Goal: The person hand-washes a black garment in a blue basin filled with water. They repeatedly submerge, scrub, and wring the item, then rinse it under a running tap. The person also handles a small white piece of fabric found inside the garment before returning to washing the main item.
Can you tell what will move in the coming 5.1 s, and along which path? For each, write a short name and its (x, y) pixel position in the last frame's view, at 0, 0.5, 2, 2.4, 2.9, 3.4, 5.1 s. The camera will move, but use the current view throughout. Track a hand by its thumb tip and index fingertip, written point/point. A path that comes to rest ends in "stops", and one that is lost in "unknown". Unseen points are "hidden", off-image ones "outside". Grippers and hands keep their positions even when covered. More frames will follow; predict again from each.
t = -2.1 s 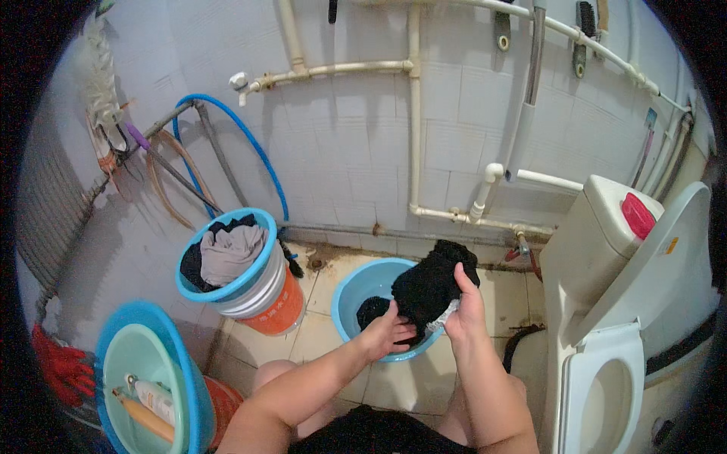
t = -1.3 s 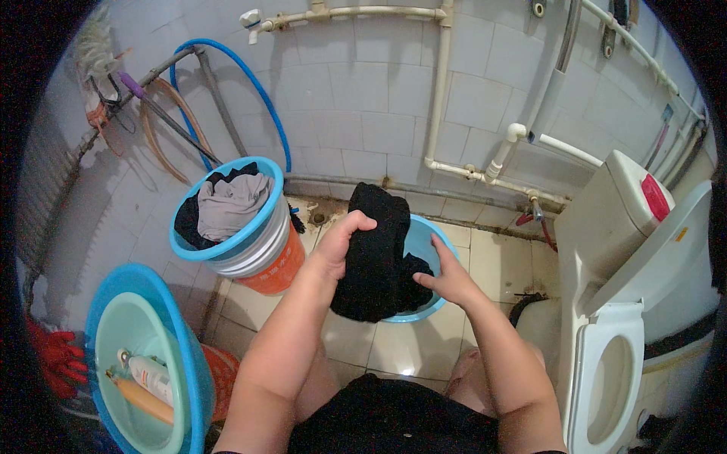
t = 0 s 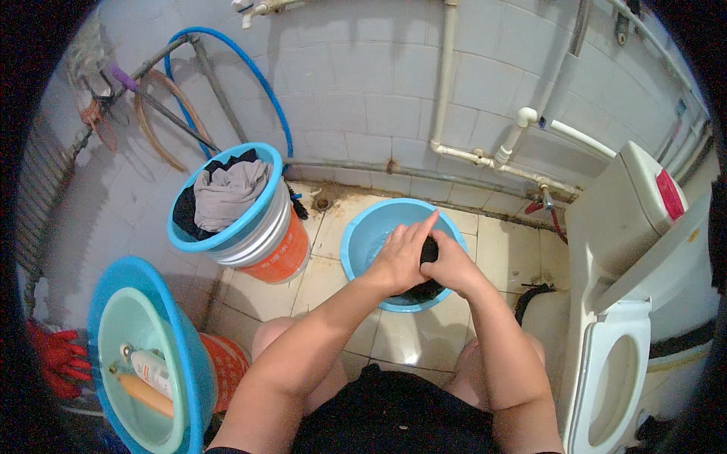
black garment: (427, 254) (411, 219) (419, 234) (435, 216) (406, 264) (407, 267) (405, 257)
left hand: (427, 273)/(431, 213) (405, 168)/(405, 145) (403, 178)/(403, 166) (414, 152)/(412, 136) (372, 270)/(372, 246) (376, 275)/(380, 259) (394, 294)/(404, 282)
right hand: (419, 266)/(424, 234) (477, 242)/(481, 220) (483, 261)/(482, 247) (496, 263)/(495, 250) (480, 268)/(481, 255) (458, 272)/(457, 256) (476, 270)/(479, 261)

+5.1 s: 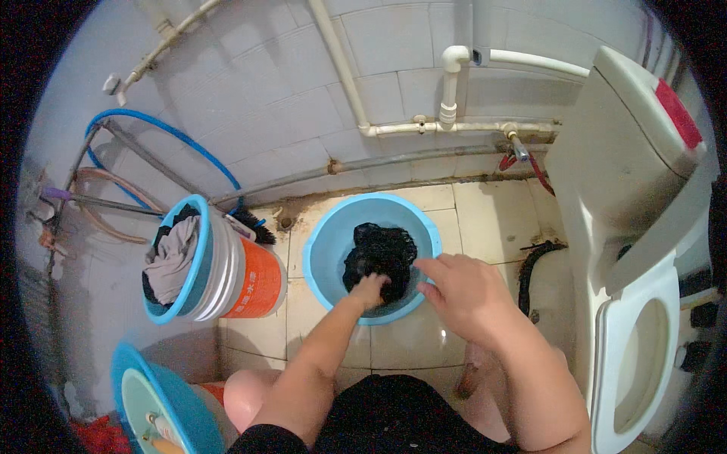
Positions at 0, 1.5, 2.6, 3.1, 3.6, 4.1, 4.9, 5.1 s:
black garment: (382, 257) (325, 271) (338, 241) (357, 254) (350, 241) (335, 277) (348, 236) (342, 232)
left hand: (380, 299)/(388, 283) (299, 244)/(297, 206) (356, 262)/(359, 244) (365, 286)/(366, 266) (346, 268)/(339, 224) (324, 287)/(353, 275) (335, 240)/(329, 222) (333, 240)/(325, 212)
right hand: (426, 287)/(430, 273) (354, 310)/(370, 212) (355, 191)/(344, 196) (355, 204)/(358, 202) (356, 207)/(383, 186) (377, 244)/(341, 220) (364, 264)/(358, 248) (353, 257)/(343, 238)

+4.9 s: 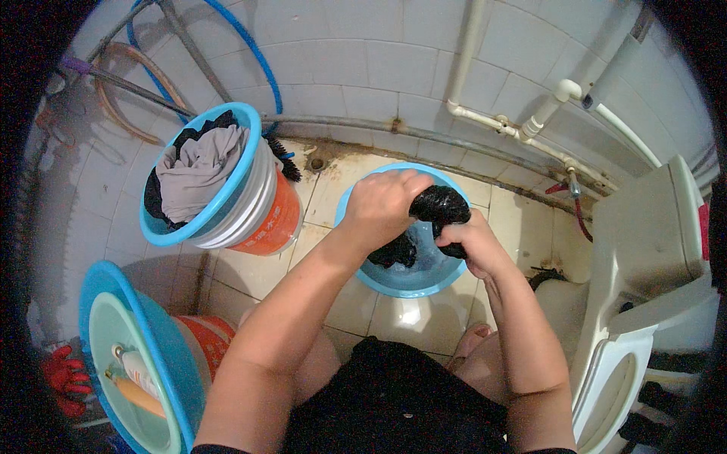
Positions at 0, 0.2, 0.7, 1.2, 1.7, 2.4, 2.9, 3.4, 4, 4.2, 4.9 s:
black garment: (434, 207) (434, 201) (404, 193) (416, 159) (433, 166) (441, 174) (398, 184) (386, 170) (408, 170) (390, 182) (385, 191)
left hand: (416, 205)/(424, 186) (416, 204)/(425, 175) (401, 151)/(397, 149) (449, 183)/(451, 181) (452, 194)/(435, 161) (451, 249)/(451, 202) (451, 193)/(452, 161) (450, 176)/(457, 188) (471, 228)/(464, 192) (447, 254)/(449, 197) (428, 208)/(421, 163)
right hand: (442, 239)/(437, 221) (442, 231)/(431, 207) (398, 255)/(443, 187) (402, 229)/(414, 199) (401, 233)/(410, 218) (414, 218)/(430, 178) (423, 257)/(458, 163) (404, 241)/(435, 170) (419, 221)/(436, 178) (420, 214)/(437, 162) (415, 256)/(442, 163)

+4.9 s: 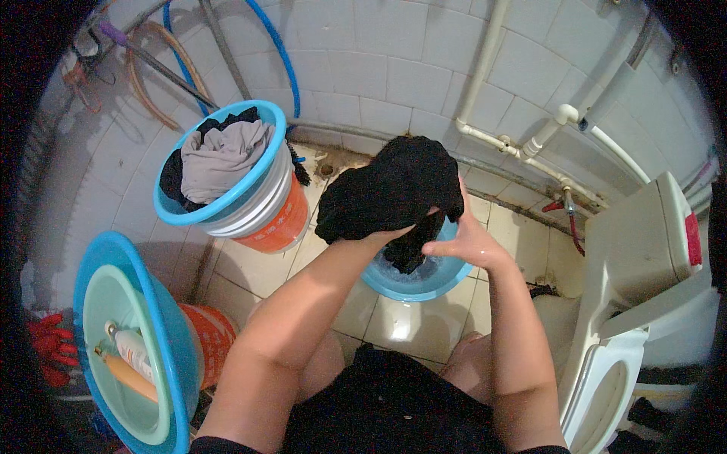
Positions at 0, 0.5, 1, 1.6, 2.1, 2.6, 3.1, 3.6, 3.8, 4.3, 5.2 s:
black garment: (395, 193) (401, 192) (393, 190) (378, 175) (381, 178) (359, 165) (382, 170) (364, 172) (369, 173) (409, 193) (373, 167)
left hand: (433, 210)/(429, 169) (453, 213)/(441, 181) (451, 201)/(454, 207) (431, 166)/(440, 161) (420, 206)/(435, 175) (397, 148)/(409, 143) (419, 177)/(435, 172) (393, 159)/(405, 147) (396, 153)/(409, 145) (439, 212)/(449, 209) (404, 190)/(417, 182)
right hand: (420, 253)/(447, 171) (411, 226)/(424, 192) (407, 228)/(412, 210) (421, 224)/(427, 204) (426, 216)/(433, 200) (450, 220)/(449, 202) (463, 195)/(451, 189) (479, 193)/(460, 179) (498, 185)/(467, 175) (470, 179)/(441, 182) (455, 206)/(453, 210)

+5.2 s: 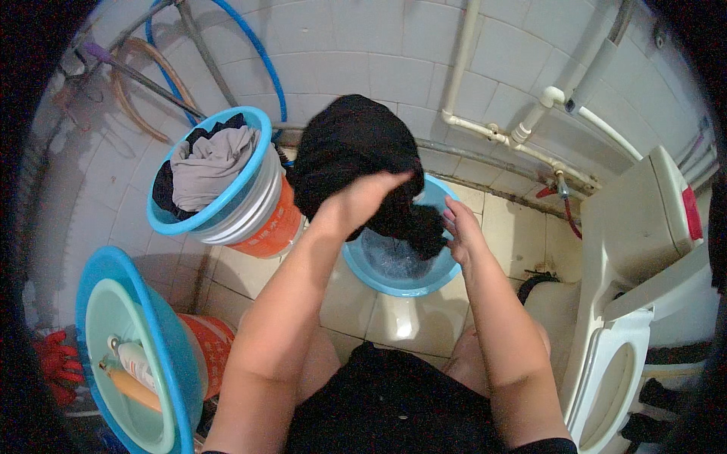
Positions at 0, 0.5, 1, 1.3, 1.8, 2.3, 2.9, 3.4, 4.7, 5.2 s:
black garment: (359, 161) (291, 159) (280, 167) (266, 165) (273, 165) (290, 168) (388, 212) (405, 243) stops
light blue plastic wash basin: (403, 236) (409, 231) (396, 224) (394, 223) (421, 205) (416, 202) (406, 233) (399, 229) stops
left hand: (392, 183)/(405, 174) (320, 151)/(335, 161) (310, 162)/(318, 161) (287, 145)/(303, 149) (298, 151)/(313, 156) (323, 157)/(338, 169) (411, 246)/(386, 240) (400, 232)/(386, 226) (385, 212)/(376, 204) (377, 219)/(366, 211)
right hand: (448, 197)/(447, 202) (452, 249)/(457, 257) (437, 216)/(441, 217) (426, 209)/(434, 213) (425, 212)/(434, 214) (460, 203)/(465, 207) (458, 255)/(460, 255) (459, 186)/(460, 179) unknown

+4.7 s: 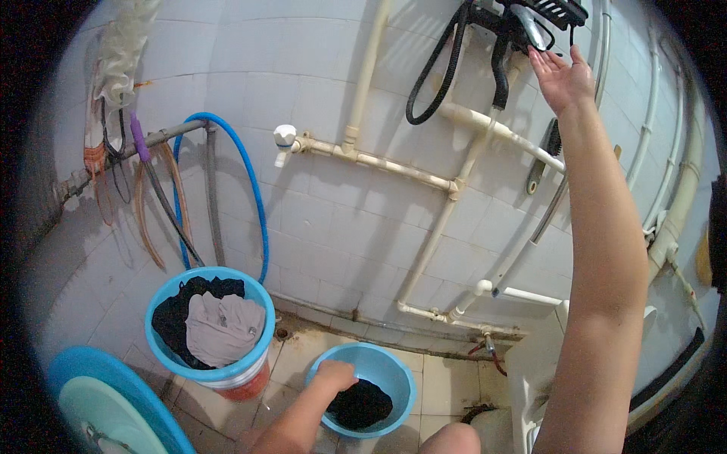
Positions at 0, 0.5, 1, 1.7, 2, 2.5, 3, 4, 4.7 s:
black garment: (361, 404) (361, 404) (361, 404) (361, 404) (361, 404) (361, 404) (361, 404) (369, 396) (397, 350)
light blue plastic wash basin: (361, 389) (361, 389) (361, 389) (370, 393) (388, 387) (430, 397) (395, 379) (357, 388) (357, 388)
left hand: (358, 380)/(349, 374) (355, 387)/(345, 380) (351, 413)/(344, 403) (352, 435)/(345, 434) (345, 417)/(341, 415) (339, 429)/(336, 416) (354, 425)/(356, 415) (364, 405)/(356, 393) (384, 319)/(392, 320)
right hand: (571, 54)/(546, 58) (426, 358)/(419, 358) (437, 377)/(428, 375) (466, 377)/(454, 371) (477, 373)/(465, 367) (477, 369)/(468, 361) (469, 372)/(458, 365) (462, 369)/(453, 364) (421, 371)/(418, 360)

